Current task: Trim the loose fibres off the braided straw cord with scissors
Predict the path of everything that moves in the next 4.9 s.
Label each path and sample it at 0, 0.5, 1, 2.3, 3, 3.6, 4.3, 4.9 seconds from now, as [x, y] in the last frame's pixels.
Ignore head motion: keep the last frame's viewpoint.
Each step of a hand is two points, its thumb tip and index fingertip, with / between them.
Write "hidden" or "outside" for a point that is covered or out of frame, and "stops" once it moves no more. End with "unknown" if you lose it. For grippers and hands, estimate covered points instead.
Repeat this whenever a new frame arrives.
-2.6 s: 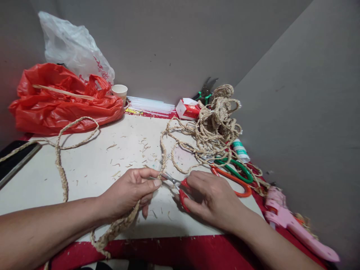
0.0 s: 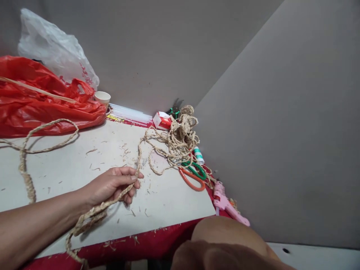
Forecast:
small red-handled scissors: hidden hidden [281, 216] [159, 192] [159, 196] stops
left hand: [140, 179]/[141, 179] [140, 180]/[144, 179] [141, 181]/[144, 178] [146, 180]/[142, 177] [145, 176]/[140, 180] [147, 177]/[141, 181] stops

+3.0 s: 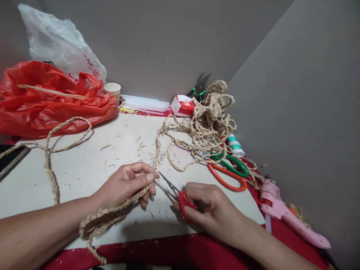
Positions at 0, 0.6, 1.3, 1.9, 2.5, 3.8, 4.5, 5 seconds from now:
small red-handled scissors: [180, 197] [181, 194] [181, 196] [180, 196] [181, 197] [182, 194] [179, 189] [179, 191]
left hand: [159, 176]/[155, 179] [161, 177]/[156, 180] [160, 176]/[156, 178] [160, 179]/[154, 180] [160, 179]/[153, 179] [158, 175]/[153, 172] [158, 182]/[160, 177] [157, 184]/[160, 172]
right hand: [180, 203]/[194, 215] [181, 203]/[191, 215] [182, 204]/[193, 215] [182, 209]/[193, 217] [180, 210]/[191, 220] [179, 206]/[195, 216] [183, 195]/[195, 202] [182, 194]/[195, 203]

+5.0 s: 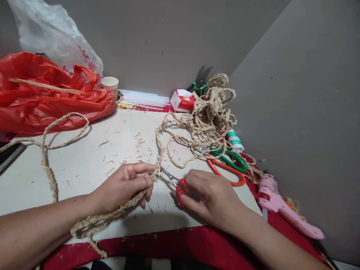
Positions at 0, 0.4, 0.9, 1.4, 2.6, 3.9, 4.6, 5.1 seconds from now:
small red-handled scissors: [178, 186] [177, 185] [176, 184] [175, 186] [175, 187] [176, 193] [176, 193] [176, 184]
left hand: [156, 180]/[159, 168] [156, 180]/[160, 173] [153, 175]/[161, 169] [157, 178]/[162, 174] [159, 180]/[159, 188] [159, 186]/[157, 203] [157, 185]/[155, 198] [153, 177]/[156, 179]
right hand: [181, 190]/[194, 198] [180, 191]/[198, 203] [179, 192]/[191, 198] [179, 192]/[187, 198] [178, 193]/[190, 199] [179, 202]/[196, 207] [180, 202]/[194, 208] [181, 193]/[192, 197]

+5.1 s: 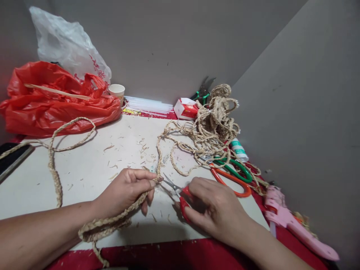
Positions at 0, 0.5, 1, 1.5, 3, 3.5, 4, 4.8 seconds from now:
small red-handled scissors: [180, 192] [178, 194] [178, 194] [180, 198] [180, 204] [181, 202] [179, 196] [180, 196]
braided straw cord: [158, 178] [160, 181] [160, 180] [159, 179] [160, 185] [161, 186] [157, 177] [157, 174]
left hand: [158, 184]/[160, 186] [161, 188]/[160, 200] [161, 189]/[157, 202] [162, 185]/[160, 196] [161, 192]/[160, 206] [163, 192]/[163, 202] [159, 179]/[159, 180] [157, 175]/[161, 176]
right hand: [186, 201]/[197, 207] [183, 201]/[194, 207] [181, 199]/[193, 206] [182, 202]/[197, 214] [185, 212]/[205, 220] [182, 211]/[203, 223] [181, 206]/[196, 214] [182, 203]/[198, 214]

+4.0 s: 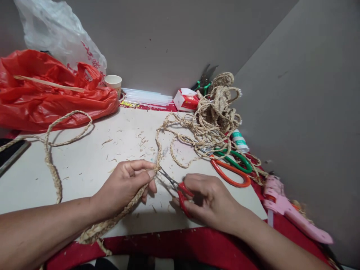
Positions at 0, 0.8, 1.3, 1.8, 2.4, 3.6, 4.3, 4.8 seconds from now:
small red-handled scissors: [178, 187] [179, 188] [179, 187] [180, 188] [178, 189] [178, 191] stops
braided straw cord: [156, 170] [156, 167] [156, 165] [154, 168] [156, 174] stops
left hand: [157, 172]/[159, 173] [156, 168]/[160, 169] [157, 168]/[156, 168] [157, 175]/[150, 171] [162, 184]/[154, 175] [161, 184]/[156, 181] [160, 184]/[156, 182] [160, 181]/[154, 179]
right hand: [180, 197]/[196, 204] [181, 195]/[197, 205] [179, 196]/[194, 203] [180, 196]/[196, 204] [178, 198]/[192, 201] [180, 198]/[195, 205] [185, 204]/[198, 207] [183, 198]/[198, 210]

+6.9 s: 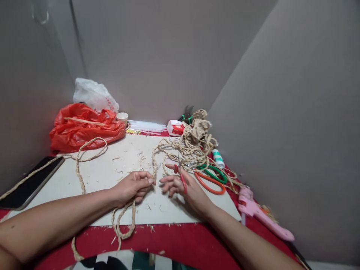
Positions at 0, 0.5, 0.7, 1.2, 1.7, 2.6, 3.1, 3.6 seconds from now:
small red-handled scissors: [181, 175] [190, 142] [262, 117] [266, 118] [185, 147] [176, 140] [186, 136] [187, 135]
braided straw cord: [154, 178] [167, 180] [167, 161] [147, 119] [148, 180] [155, 167] [160, 163] [158, 168]
left hand: [156, 181]/[152, 184] [170, 187]/[164, 194] [146, 170]/[137, 176] [48, 46]/[50, 56] unknown
right hand: [171, 179]/[167, 168] [186, 133]/[178, 147] [250, 104]/[238, 122] [256, 108]/[240, 121] [185, 137]/[178, 152] [174, 133]/[167, 143] [184, 128]/[177, 138] [184, 126]/[175, 136]

